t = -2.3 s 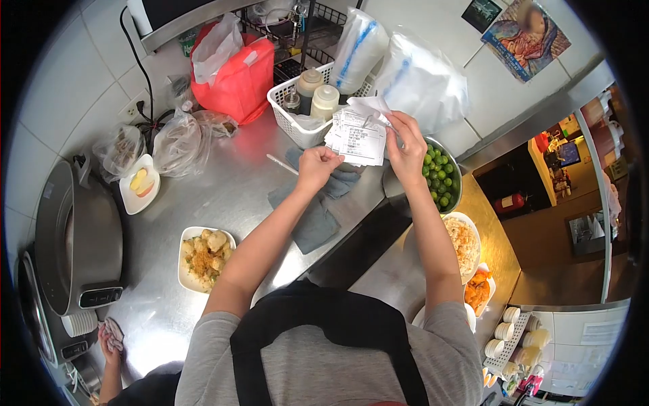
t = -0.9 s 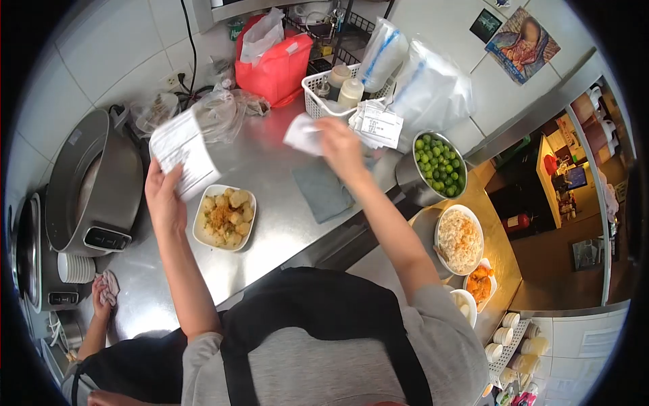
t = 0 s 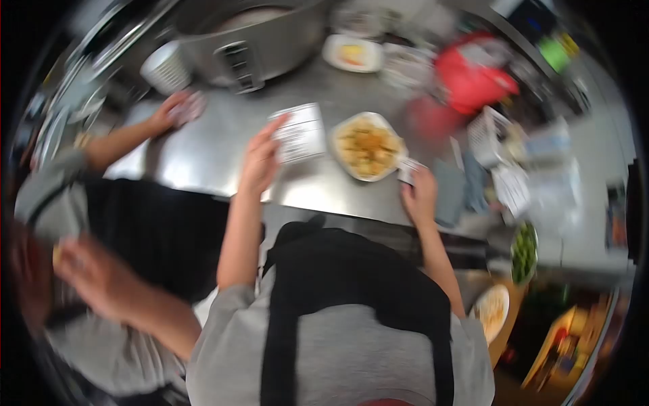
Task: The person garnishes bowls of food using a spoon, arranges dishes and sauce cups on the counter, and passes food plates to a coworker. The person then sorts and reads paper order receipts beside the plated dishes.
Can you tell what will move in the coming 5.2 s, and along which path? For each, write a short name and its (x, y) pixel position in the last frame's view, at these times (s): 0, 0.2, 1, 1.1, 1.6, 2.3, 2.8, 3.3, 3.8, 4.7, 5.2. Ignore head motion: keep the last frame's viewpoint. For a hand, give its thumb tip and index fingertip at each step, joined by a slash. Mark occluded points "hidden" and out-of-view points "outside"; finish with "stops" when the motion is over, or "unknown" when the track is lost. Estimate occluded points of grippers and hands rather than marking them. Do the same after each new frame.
large printed order receipt: (298, 133) (306, 138) (320, 136) (324, 135) (323, 132) (336, 136) (351, 142) (356, 142) (359, 141) (351, 139) (351, 139)
left hand: (280, 143)/(287, 114) (291, 142)/(297, 115) (303, 143)/(312, 113) (306, 143)/(312, 109) (307, 139)/(287, 99) unknown
right hand: (408, 183)/(413, 168) (410, 185)/(416, 174) (411, 184)/(417, 174) (410, 182)/(416, 171) (408, 153)/(413, 133) (354, 150)/(370, 117) (364, 152)/(380, 121) (369, 152)/(385, 120) (372, 151)/(388, 120) (364, 152)/(377, 120) (364, 153)/(377, 120)

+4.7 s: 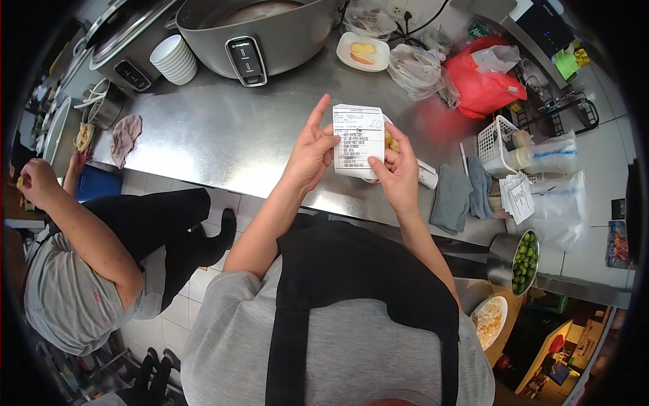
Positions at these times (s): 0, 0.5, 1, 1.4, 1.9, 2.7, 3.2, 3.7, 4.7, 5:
large printed order receipt: (358, 140) (358, 140) (358, 142) (357, 145) (356, 144) (358, 142) (359, 140) (361, 141) (373, 143) (376, 144)
left hand: (339, 138)/(329, 99) (340, 140)/(327, 100) (340, 145)/(329, 104) (339, 151)/(328, 108) (337, 154)/(327, 110) (339, 153)/(328, 109) (338, 155)/(329, 109) (341, 155)/(333, 110) (351, 158)/(345, 113) (354, 162)/(349, 116)
right hand: (371, 155)/(386, 122) (371, 155)/(386, 123) (371, 157)/(386, 123) (370, 157)/(386, 124) (368, 157)/(385, 124) (369, 154)/(385, 122) (370, 152)/(387, 122) (373, 153)/(389, 122) (385, 156)/(402, 124) (387, 157)/(404, 127)

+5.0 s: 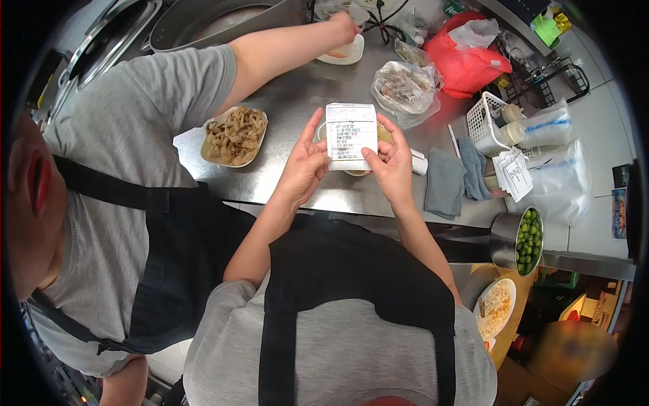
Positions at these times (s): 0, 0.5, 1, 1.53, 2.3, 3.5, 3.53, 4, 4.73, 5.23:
large printed order receipt: (351, 136) (359, 139) (424, 157) (466, 159) (463, 171) (462, 173) stops
left hand: (331, 157)/(321, 112) (351, 154)/(353, 113) (414, 160)/(427, 135) (460, 159)/(471, 143) (461, 166)/(470, 158) (460, 170)/(469, 163) (460, 170)/(469, 163) (461, 172)/(470, 164) stops
right hand: (364, 148)/(378, 115) (376, 157)/(387, 123) (512, 184)/(530, 177) (534, 180)/(536, 176) (540, 183)/(541, 182) (518, 181)/(531, 176) (517, 181)/(531, 176) (532, 180)/(535, 178) (532, 186)/(536, 178) (518, 184)/(528, 179)

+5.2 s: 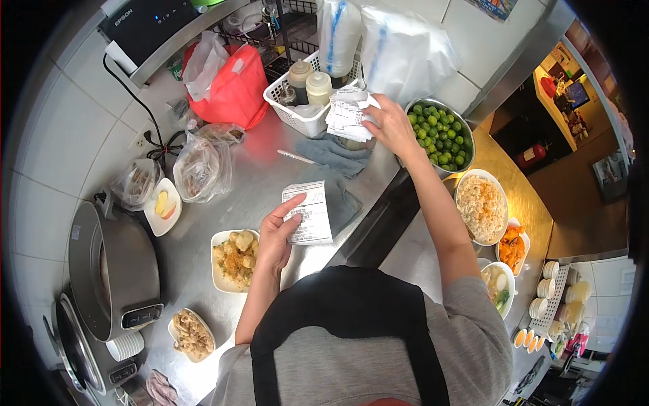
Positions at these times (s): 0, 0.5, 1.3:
right hand: (365, 124)/(367, 107) (368, 127)/(366, 110) (374, 114)/(375, 113)

